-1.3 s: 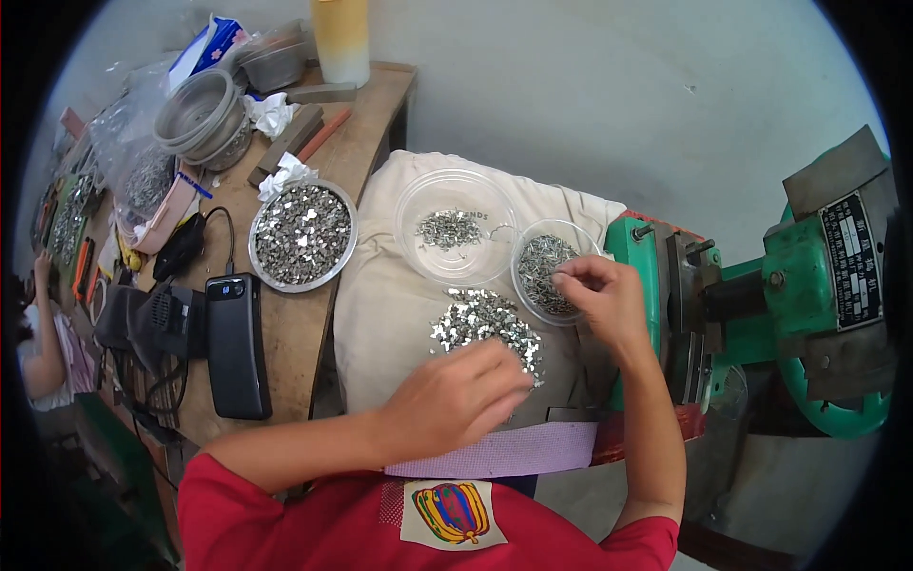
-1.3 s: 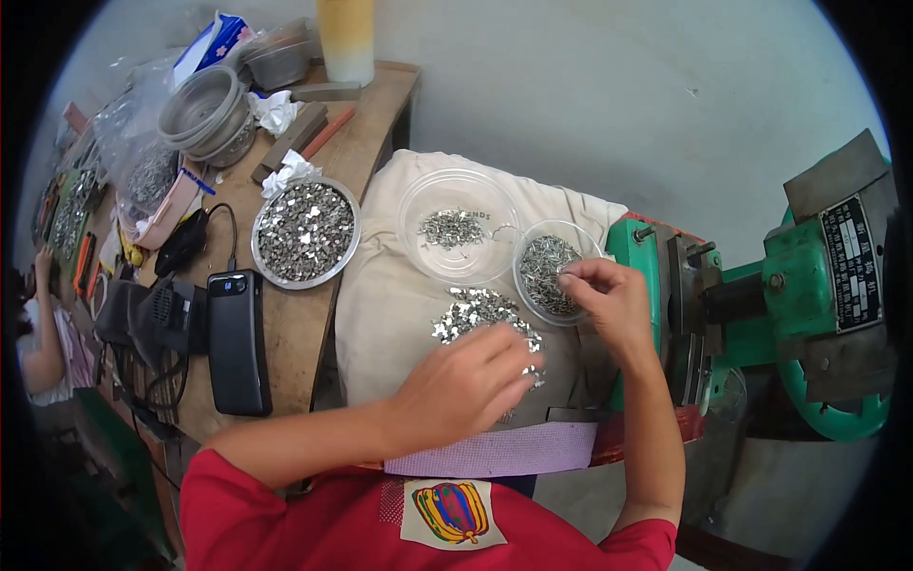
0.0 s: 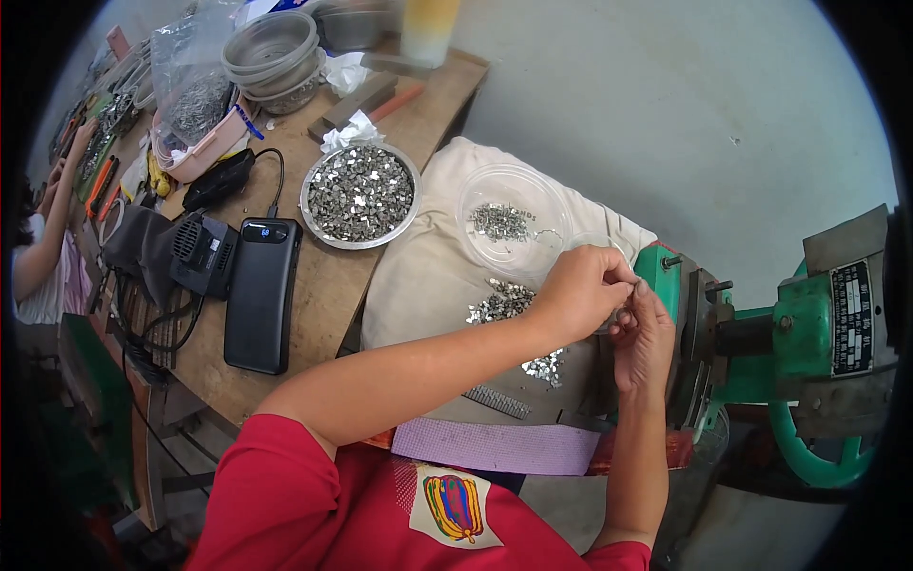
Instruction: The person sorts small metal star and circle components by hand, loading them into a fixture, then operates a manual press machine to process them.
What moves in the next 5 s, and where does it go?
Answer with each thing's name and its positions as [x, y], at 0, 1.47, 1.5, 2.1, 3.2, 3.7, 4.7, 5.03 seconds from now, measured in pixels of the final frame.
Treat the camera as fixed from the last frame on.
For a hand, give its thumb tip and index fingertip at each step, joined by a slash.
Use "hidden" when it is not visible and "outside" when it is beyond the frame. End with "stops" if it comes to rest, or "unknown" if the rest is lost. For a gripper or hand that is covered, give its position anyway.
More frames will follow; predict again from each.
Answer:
slotted metal fixture strip: [496, 401] [479, 413] [478, 413] [469, 406] [453, 405] [456, 405] [465, 409] [464, 407]
left hand: [625, 289]/[626, 288] [438, 419]/[450, 397] [437, 420]/[449, 397] [436, 415]/[430, 386] stops
right hand: [642, 282]/[627, 280] [508, 394]/[513, 387] [506, 398]/[511, 389] [469, 400]/[472, 390] [457, 405]/[463, 394] [460, 407]/[470, 395] [476, 412]/[485, 402] [476, 413]/[484, 402]

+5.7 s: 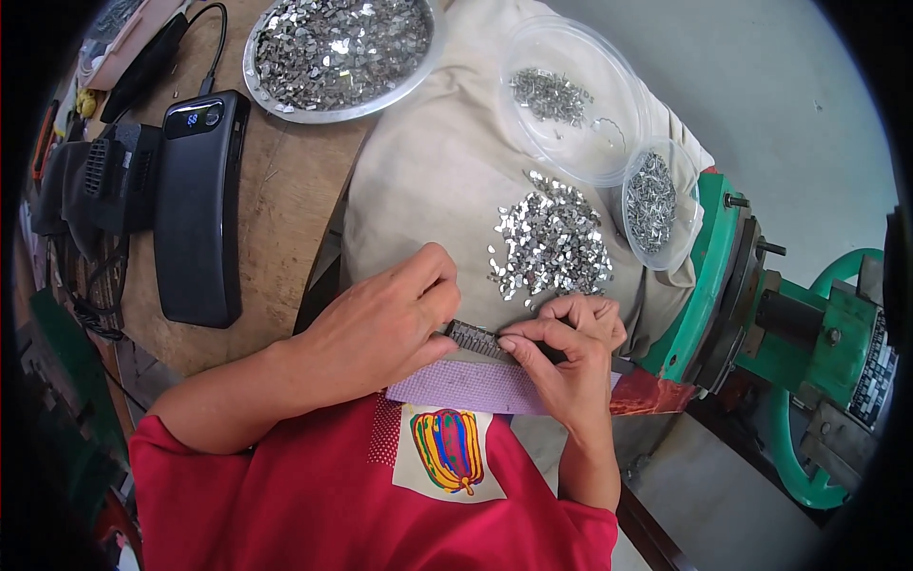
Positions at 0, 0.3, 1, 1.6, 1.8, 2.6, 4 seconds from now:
slotted metal fixture strip: [484, 341] [485, 342] [486, 343] [496, 347] [494, 347] [480, 365] [484, 361]
left hand: [443, 354]/[434, 318] [445, 350]/[434, 320] [434, 349]/[430, 313] [433, 352]/[434, 320] [431, 350]/[432, 323] [423, 371]/[417, 346] [430, 367]/[428, 352]
right hand: [501, 347]/[512, 333] [506, 350]/[515, 335] [512, 353]/[524, 339] [555, 354]/[565, 340] [550, 379]/[567, 357] [528, 376]/[534, 357] [523, 369]/[525, 360]

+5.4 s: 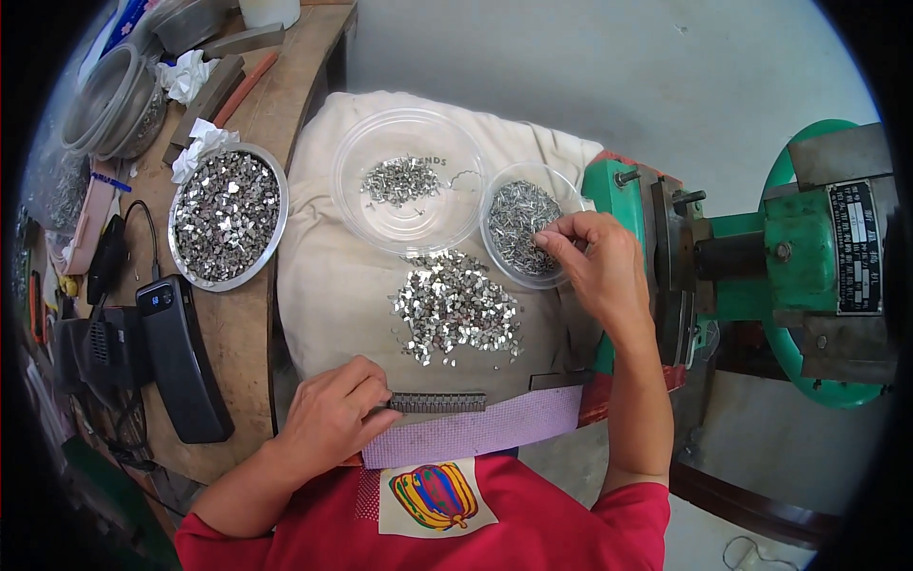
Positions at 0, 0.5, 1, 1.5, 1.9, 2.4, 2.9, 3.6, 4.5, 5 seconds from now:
slotted metal fixture strip: [435, 403] [437, 401] [458, 403] [458, 403] [458, 403] [440, 402] stops
left hand: [391, 420]/[377, 402] [390, 420]/[374, 402] [419, 431]/[423, 391] [448, 398]/[454, 386] [405, 360]/[406, 347] [396, 338]/[398, 326] [383, 329]/[387, 315] stops
right hand: [541, 238]/[552, 238] [489, 370]/[497, 363] [472, 405]/[473, 390] [463, 390]/[464, 386] [483, 373]/[488, 364] [479, 397]/[481, 388] [477, 401]/[481, 387] [486, 400]/[490, 388] [494, 395]/[496, 388] [574, 301]/[582, 292]

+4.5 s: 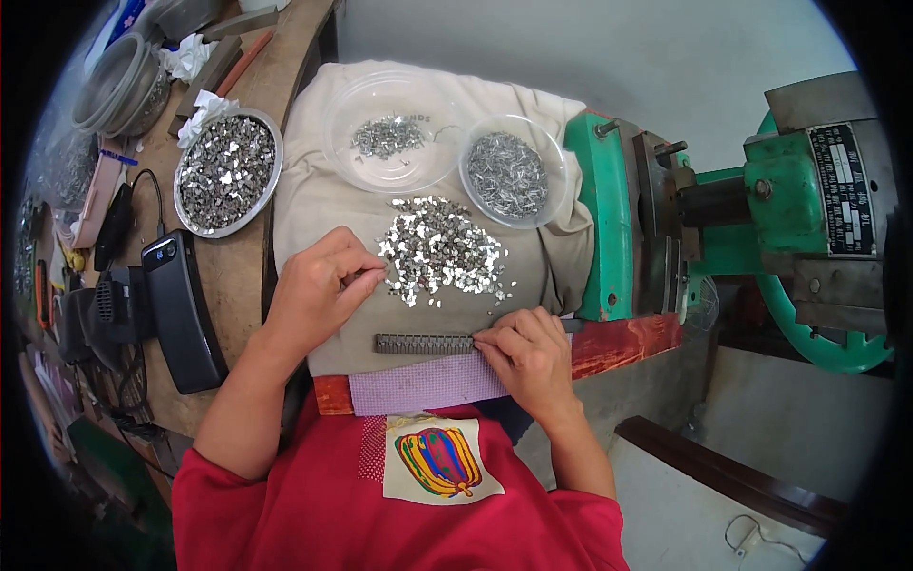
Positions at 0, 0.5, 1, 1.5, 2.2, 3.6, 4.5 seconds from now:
slotted metal fixture strip: [425, 344] [422, 345] [422, 345] [422, 345] [422, 345] [415, 366] [435, 353]
flat metal cover bar: [562, 316] [562, 316] [546, 328] [544, 334] [485, 343] [418, 359] [441, 347]
left hand: [376, 278]/[375, 269] [375, 279]/[376, 271] [378, 276]/[378, 268] [372, 279]/[375, 268] [356, 327]/[351, 324] [375, 373]/[369, 353] [381, 355]/[386, 336]
right hand: [482, 346]/[484, 338] [553, 244]/[560, 234] [567, 341]/[576, 325] [551, 354]/[567, 327] [506, 360]/[516, 337] [453, 378]/[464, 354] [464, 368]/[476, 348]

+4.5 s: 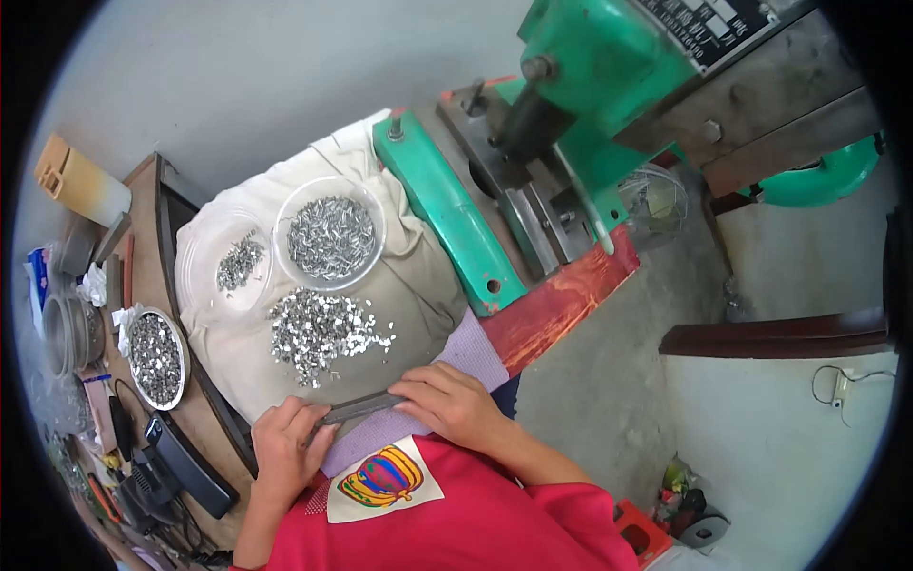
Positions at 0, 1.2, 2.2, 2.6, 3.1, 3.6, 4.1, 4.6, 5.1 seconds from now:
slotted metal fixture strip: [364, 411] [567, 277] hidden hidden hidden hidden hidden hidden hidden
flat metal cover bar: [362, 405] [573, 274] [545, 244] [548, 242] [544, 237] [543, 236] [537, 232] [535, 224] [504, 175]
green press handwheel: [806, 150] [806, 150] [806, 150] [806, 150] [806, 150] [806, 150] [806, 150] [811, 100] [823, 122]
left hand: [331, 429]/[323, 414] [551, 230]/[541, 223] [512, 275]/[541, 234] [511, 272]/[540, 234] [509, 287]/[524, 221] [557, 288]/[515, 178] [525, 287]/[496, 189] [531, 277]/[500, 184] [517, 214]/[480, 134]
right hand: [400, 410]/[395, 391] [573, 298]/[588, 286] [576, 264]/[581, 240] [556, 209]/[551, 215] [561, 206]/[550, 222] [564, 201]/[554, 216] [732, 236]/[746, 223] [848, 172]/[831, 163] unknown

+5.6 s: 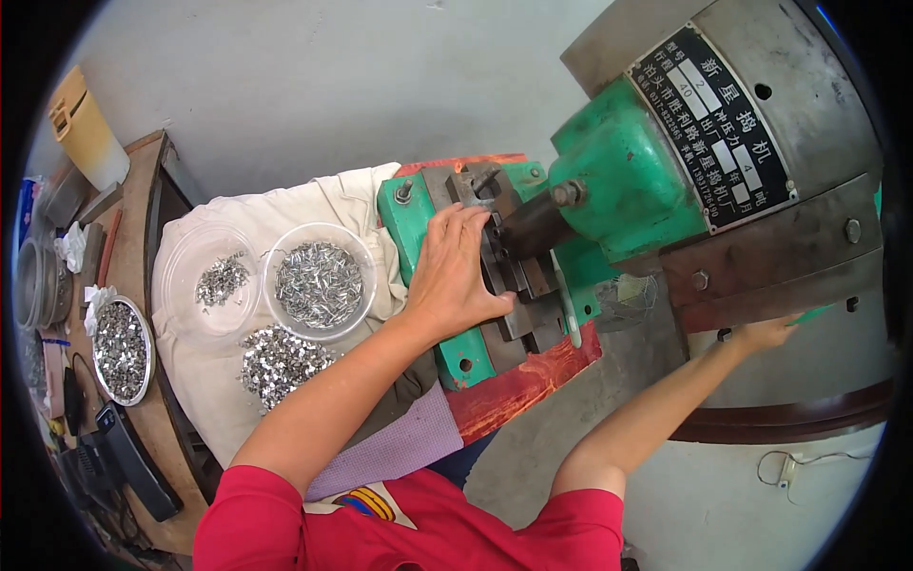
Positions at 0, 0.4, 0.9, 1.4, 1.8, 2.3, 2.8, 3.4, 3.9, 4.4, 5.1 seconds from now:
flat metal cover bar: [499, 260] [498, 257] [500, 259] [505, 260] [514, 294] [509, 314] [509, 310] [533, 306] [533, 306] [523, 316] [380, 425]
green press handwheel: [806, 228] [804, 225] [803, 223] [790, 224] [797, 230] [787, 227] [717, 257] stops
left hand: [501, 294]/[484, 213] [500, 291]/[486, 210] [503, 290]/[487, 210] [504, 286]/[487, 209] [496, 328]/[484, 245] [493, 351]/[479, 270] [492, 347]/[480, 260] [525, 371]/[507, 291] [505, 430]/[522, 400] [413, 368]/[417, 340] [348, 436]/[356, 410]
right hand: [804, 296]/[808, 293] [823, 285]/[820, 276] [834, 282]/[838, 279] [826, 288]/[816, 281] [846, 260]/[835, 256] [811, 282]/[796, 277] [556, 291]/[543, 300] [567, 282]/[573, 274] [587, 314]/[575, 311] [522, 362]/[539, 373] [412, 438]/[420, 436]

